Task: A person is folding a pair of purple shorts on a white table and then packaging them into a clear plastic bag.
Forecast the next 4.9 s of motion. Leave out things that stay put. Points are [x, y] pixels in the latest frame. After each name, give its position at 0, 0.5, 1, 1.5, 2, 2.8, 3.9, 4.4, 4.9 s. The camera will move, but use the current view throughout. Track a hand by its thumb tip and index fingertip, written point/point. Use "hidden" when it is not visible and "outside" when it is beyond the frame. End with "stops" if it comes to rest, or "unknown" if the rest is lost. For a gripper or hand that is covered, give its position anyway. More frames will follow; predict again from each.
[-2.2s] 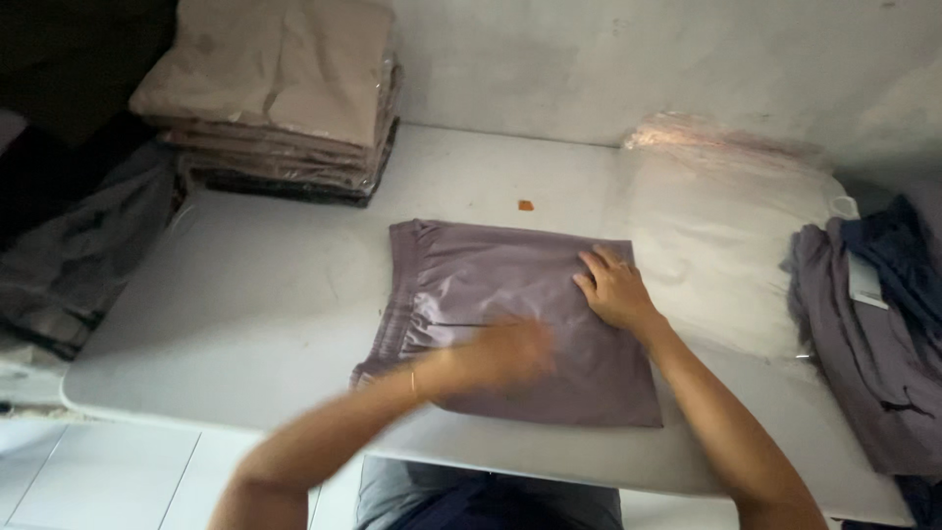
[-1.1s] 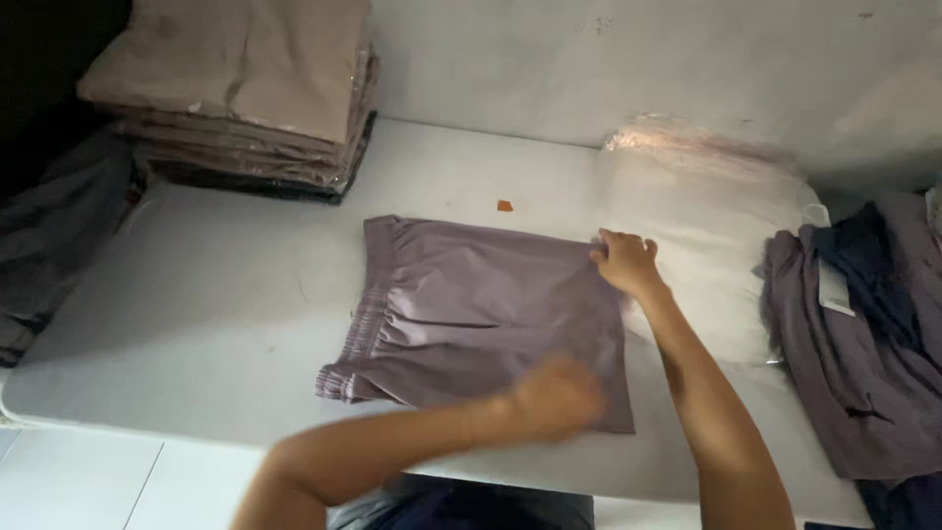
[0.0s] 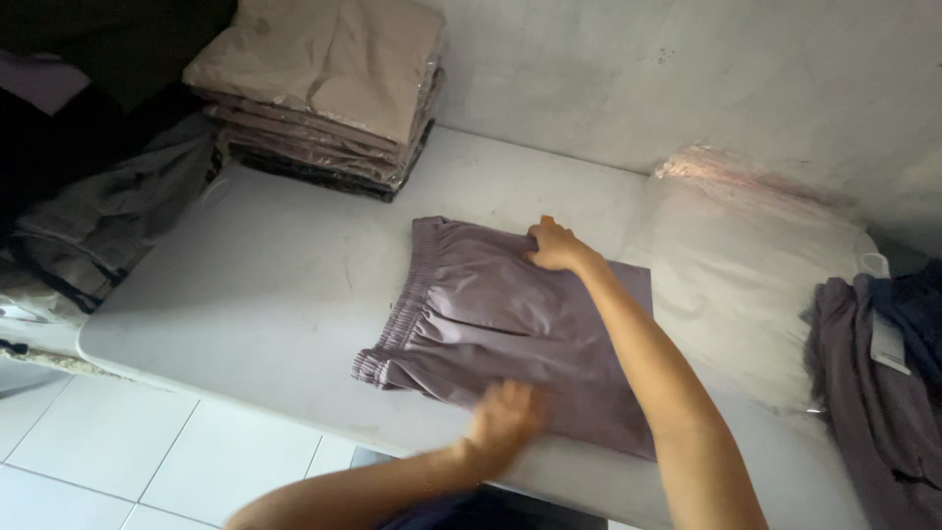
purple shorts: [518, 333] [520, 330] [529, 301] [562, 203] [526, 320] [526, 325] [528, 321] stops
left hand: [524, 410]/[529, 413] [509, 393]/[508, 397] [380, 292]/[398, 294] [424, 245]/[433, 240] [415, 336]/[420, 340] [501, 266]/[488, 241] [529, 296]/[523, 269] [501, 288]/[512, 265] [494, 292]/[505, 285]
right hand: [521, 256]/[530, 237] [531, 250]/[526, 238] [686, 229]/[692, 205] [702, 299]/[705, 285] [641, 387]/[647, 372] [570, 297]/[595, 272] [544, 263]/[552, 266] [535, 255]/[541, 252] [534, 246]/[544, 242]

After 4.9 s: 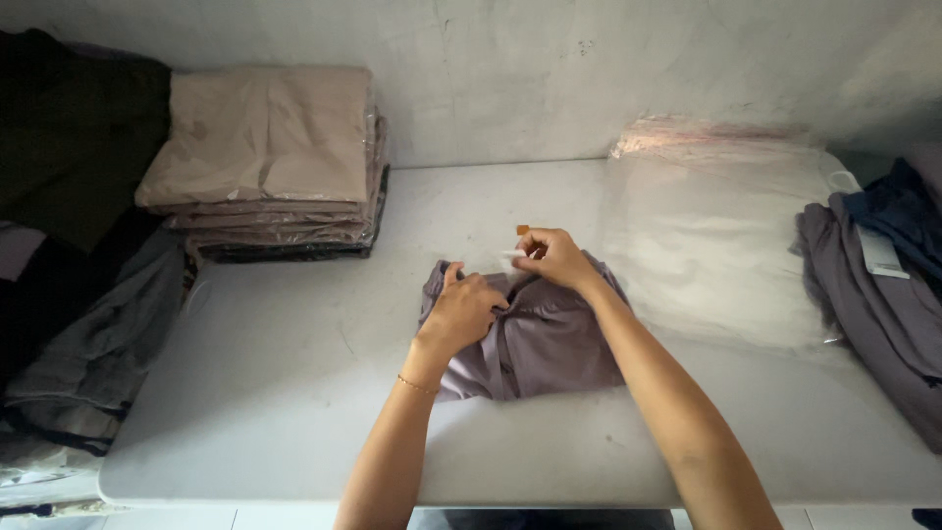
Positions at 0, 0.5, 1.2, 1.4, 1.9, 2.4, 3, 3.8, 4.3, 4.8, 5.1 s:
clear plastic bag: hidden hidden hidden hidden hidden hidden hidden [708, 243] [715, 232] [711, 248] [618, 277]
left hand: [488, 319]/[497, 309] [491, 322]/[498, 326] [499, 325]/[502, 333] [504, 325]/[504, 336] [507, 328]/[507, 337] [501, 314]/[501, 326] [504, 282]/[508, 273] [661, 282]/[653, 258] [715, 272]/[717, 256] [699, 249]/[700, 247] [631, 308]/[627, 296]
right hand: [514, 264]/[521, 257] [508, 277]/[504, 275] [501, 279]/[507, 270] [517, 300]/[508, 274] [509, 304]/[501, 303] [507, 273]/[506, 276] [527, 283]/[539, 267] [708, 281]/[735, 260] [749, 271]/[773, 254] [756, 261]/[781, 252] [731, 264]/[742, 255]

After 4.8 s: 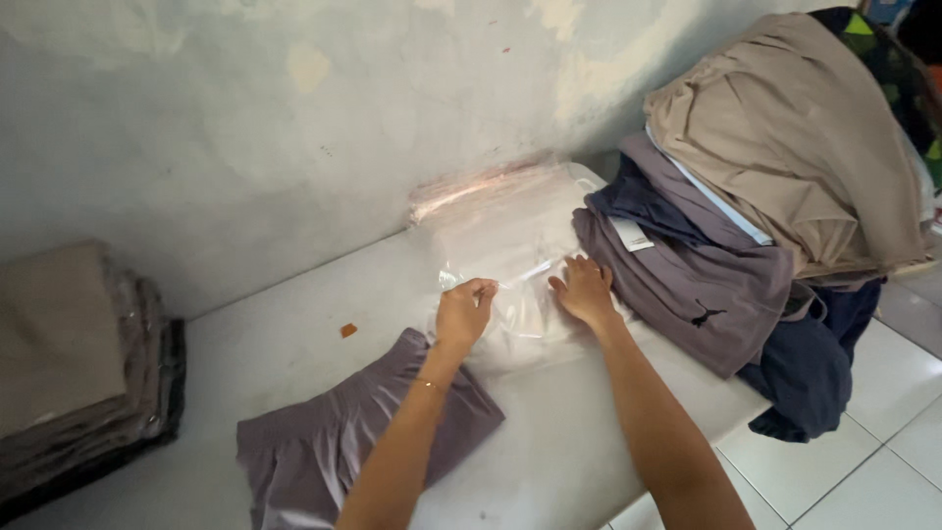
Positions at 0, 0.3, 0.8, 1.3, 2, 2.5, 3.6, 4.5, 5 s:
clear plastic bag: [512, 280] [442, 342] [342, 418] [268, 498] [299, 478] [275, 488] [266, 507] outside outside
left hand: [494, 290]/[495, 287] [448, 376]/[440, 367] [284, 467]/[307, 461] [339, 480]/[332, 456] [347, 484]/[349, 476] [369, 479]/[352, 460] [366, 496]/[359, 492] outside/[379, 501] outside/[311, 516]
right hand: [551, 276]/[567, 259] [534, 287]/[542, 273] [414, 346]/[415, 331] [433, 369]/[456, 401] [407, 417]/[407, 409] [386, 443]/[383, 438] [384, 480]/[379, 483] outside outside

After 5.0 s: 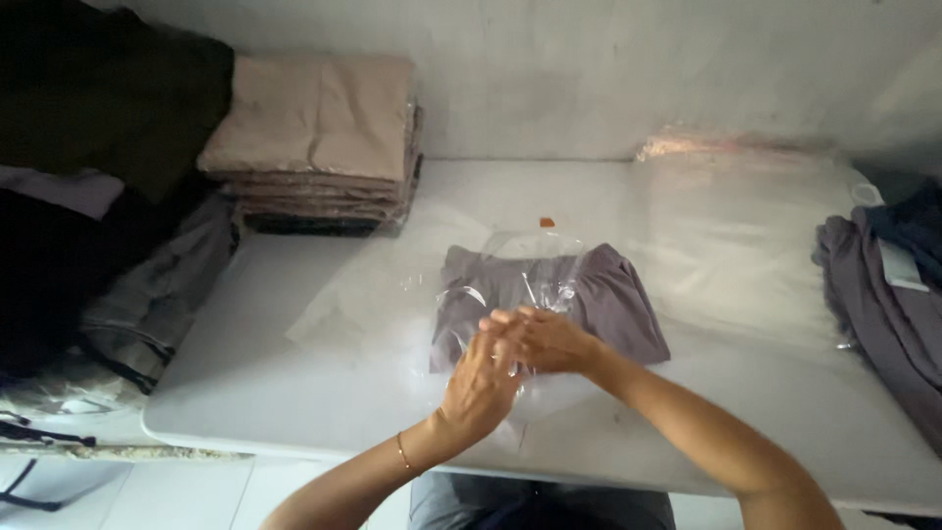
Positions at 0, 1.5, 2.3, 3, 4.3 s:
purple shorts: [548, 306] [567, 321] [575, 306] [595, 308] [615, 336]
clear plastic bag: [434, 317] [379, 323] [388, 337] [400, 344] [456, 316]
left hand: [521, 367]/[515, 328] [479, 341]/[439, 318] [614, 409]/[605, 364] [487, 354]/[468, 317] [537, 344]/[533, 344]
right hand: [504, 384]/[489, 343] [639, 321]/[667, 272] [561, 316]/[592, 318] [608, 308]/[628, 256] [641, 339]/[621, 304]

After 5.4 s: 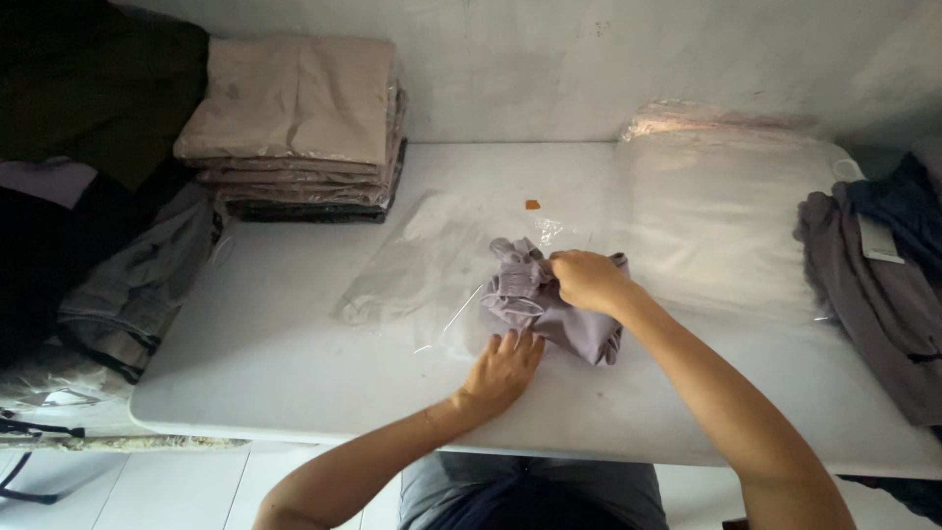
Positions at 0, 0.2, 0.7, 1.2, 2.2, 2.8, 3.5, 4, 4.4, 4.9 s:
purple shorts: [556, 302] [547, 297] [524, 287] [502, 289] [491, 284] [489, 288] [480, 297] [432, 270] [444, 275] [512, 280]
clear plastic bag: [456, 287] [455, 287] [452, 288] [461, 283] [467, 279] [472, 286] [468, 295] [467, 284] [476, 290] [542, 313]
left hand: [528, 354]/[541, 341] [525, 349]/[527, 349] [559, 385]/[566, 377] [517, 264]/[517, 266] [588, 408]/[574, 380] [601, 422]/[570, 364] [599, 410]/[564, 352] [600, 417]/[573, 360] [612, 433]/[591, 371] [535, 367]/[556, 325]
right hand: [569, 283]/[558, 280] [554, 279]/[549, 279] [519, 276]/[513, 270] [513, 289]/[505, 275] [534, 358]/[513, 328] [475, 363]/[440, 326] [532, 342]/[519, 307] [469, 309]/[454, 283] [479, 312]/[481, 270] [529, 344]/[527, 300]

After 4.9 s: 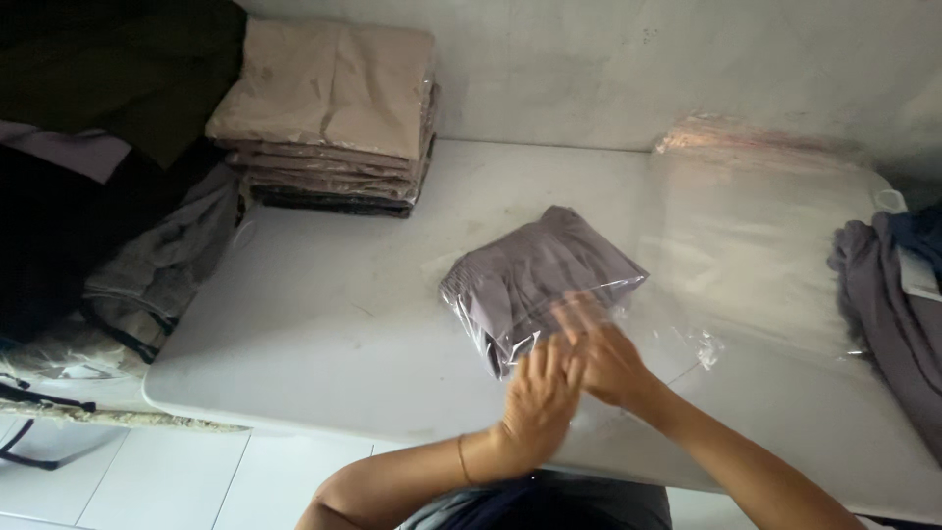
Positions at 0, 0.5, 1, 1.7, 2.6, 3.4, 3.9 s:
left hand: [555, 378]/[581, 338] [580, 384]/[546, 381] [459, 265]/[448, 278] [490, 272]/[469, 272] [456, 267]/[400, 237] [594, 498]/[591, 419] [596, 501]/[603, 431]
right hand: [551, 354]/[551, 309] [481, 341]/[470, 309] [501, 396]/[490, 317] [518, 371]/[498, 316] [531, 352]/[499, 323] [513, 372]/[492, 335] [514, 341]/[494, 317]

